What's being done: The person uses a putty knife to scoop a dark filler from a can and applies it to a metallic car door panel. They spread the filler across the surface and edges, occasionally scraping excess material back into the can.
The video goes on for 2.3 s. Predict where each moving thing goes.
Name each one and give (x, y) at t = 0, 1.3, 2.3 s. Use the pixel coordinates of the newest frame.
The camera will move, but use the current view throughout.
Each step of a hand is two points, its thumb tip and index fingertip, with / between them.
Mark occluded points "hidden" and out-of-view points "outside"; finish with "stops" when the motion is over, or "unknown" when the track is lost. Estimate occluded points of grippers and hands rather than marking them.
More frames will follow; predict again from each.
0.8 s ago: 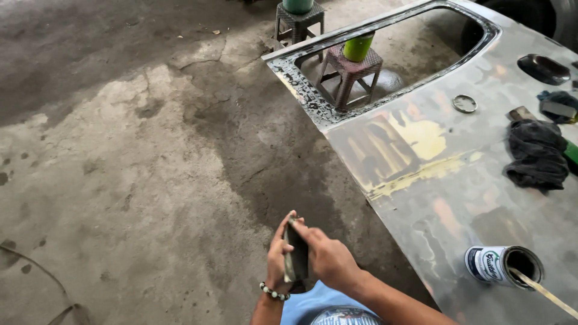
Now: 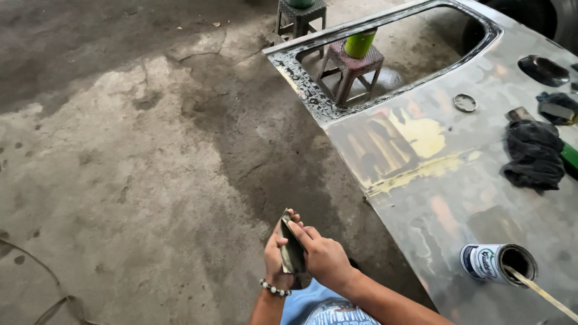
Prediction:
right hand: (306, 249)/(291, 222) (305, 250)/(291, 224) (305, 261)/(289, 235)

